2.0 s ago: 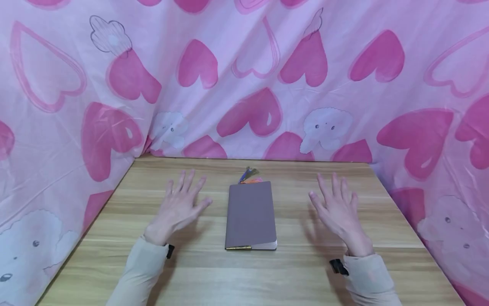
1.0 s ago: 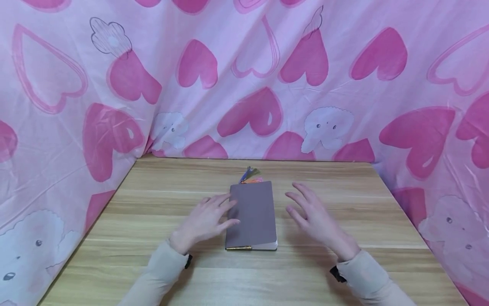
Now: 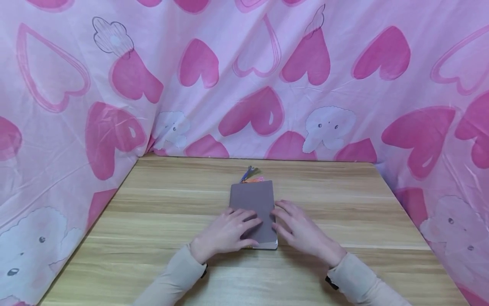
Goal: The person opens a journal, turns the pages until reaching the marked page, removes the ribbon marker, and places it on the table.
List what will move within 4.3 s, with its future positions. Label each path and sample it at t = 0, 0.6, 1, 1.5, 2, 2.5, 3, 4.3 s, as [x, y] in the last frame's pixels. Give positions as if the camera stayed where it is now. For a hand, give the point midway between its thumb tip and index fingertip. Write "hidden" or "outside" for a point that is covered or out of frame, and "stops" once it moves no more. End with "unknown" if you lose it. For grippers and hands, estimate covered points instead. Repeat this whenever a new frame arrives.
mauve journal: [253, 214] [252, 214] [252, 214] [253, 213] [252, 212] [252, 210] [253, 211] [242, 212]
left hand: [261, 234] [263, 237] [261, 235] [259, 234] [256, 232] [260, 234] [252, 230] [228, 215]
right hand: [273, 220] [271, 224] [271, 222] [271, 214] [267, 210] [263, 201] [259, 202] [255, 233]

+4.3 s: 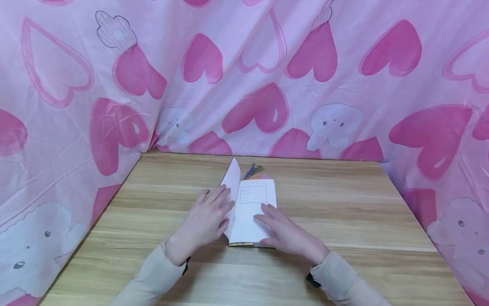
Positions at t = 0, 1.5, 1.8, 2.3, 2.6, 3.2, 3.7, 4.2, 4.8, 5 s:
mauve journal: [244, 211] [236, 210] stops
left hand: [231, 214] [214, 205] [214, 206] [215, 205] [214, 202] [213, 190] [220, 194] [219, 203] [216, 210] [215, 211]
right hand: [258, 232] [268, 236] [261, 229] [249, 224] [241, 200] [221, 215] [219, 221] [218, 229] [227, 240] [237, 237]

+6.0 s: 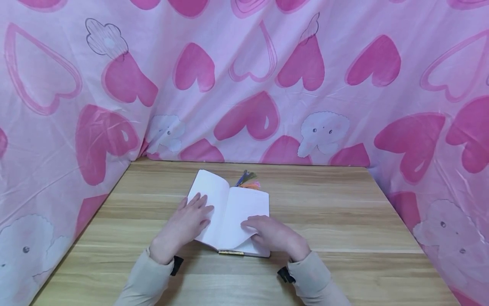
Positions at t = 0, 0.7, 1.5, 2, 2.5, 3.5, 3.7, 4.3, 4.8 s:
left hand: [210, 216] [226, 215] [223, 208] [214, 215] [207, 219] [215, 223] [219, 223] [221, 227] [241, 231]
right hand: [248, 234] [242, 215] [234, 223] [237, 241] [244, 243] [251, 235] [252, 235] [252, 227] [252, 216]

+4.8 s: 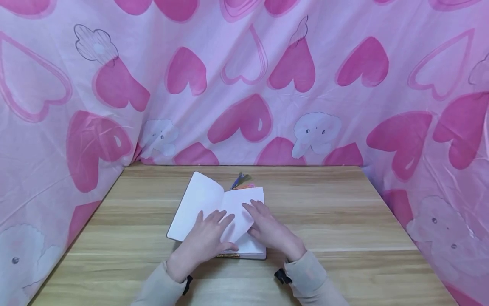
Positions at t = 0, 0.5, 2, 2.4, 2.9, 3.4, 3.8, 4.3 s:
left hand: [236, 234] [236, 223] [205, 223] [203, 219] [223, 232] [231, 238] stops
right hand: [247, 218] [246, 208] [239, 244] [242, 241] [245, 235] [244, 229] stops

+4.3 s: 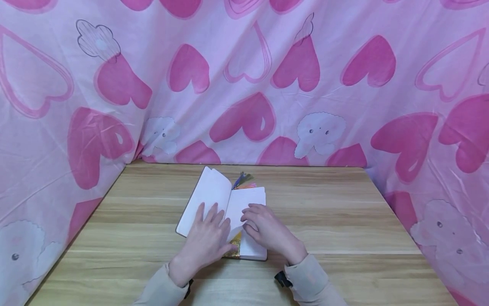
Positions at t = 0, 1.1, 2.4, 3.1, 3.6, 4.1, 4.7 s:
yellow bookmark with blue tassel: [235, 242] [235, 242] [235, 242] [235, 242] [235, 242] [227, 222] [227, 222]
left hand: [232, 238] [225, 229] [208, 219] [205, 219] [207, 217] [209, 220] [209, 221]
right hand: [243, 227] [240, 219] [242, 211] [251, 200] [247, 204] [239, 214] [240, 214]

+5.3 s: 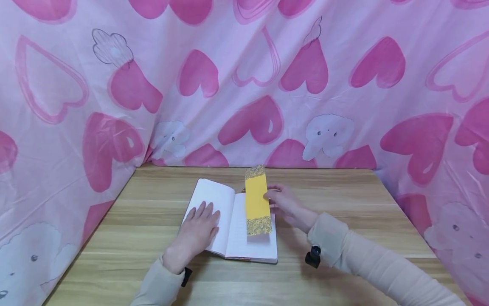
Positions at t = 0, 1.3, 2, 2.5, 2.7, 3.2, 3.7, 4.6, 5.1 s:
yellow bookmark with blue tassel: [258, 201] [294, 213] [298, 226] [295, 230] [293, 230] [292, 230] [292, 230] [292, 221] [292, 221]
right hand: [265, 193] [301, 206] [305, 223] [302, 228] [301, 228] [301, 225] [298, 222] [265, 231] unknown

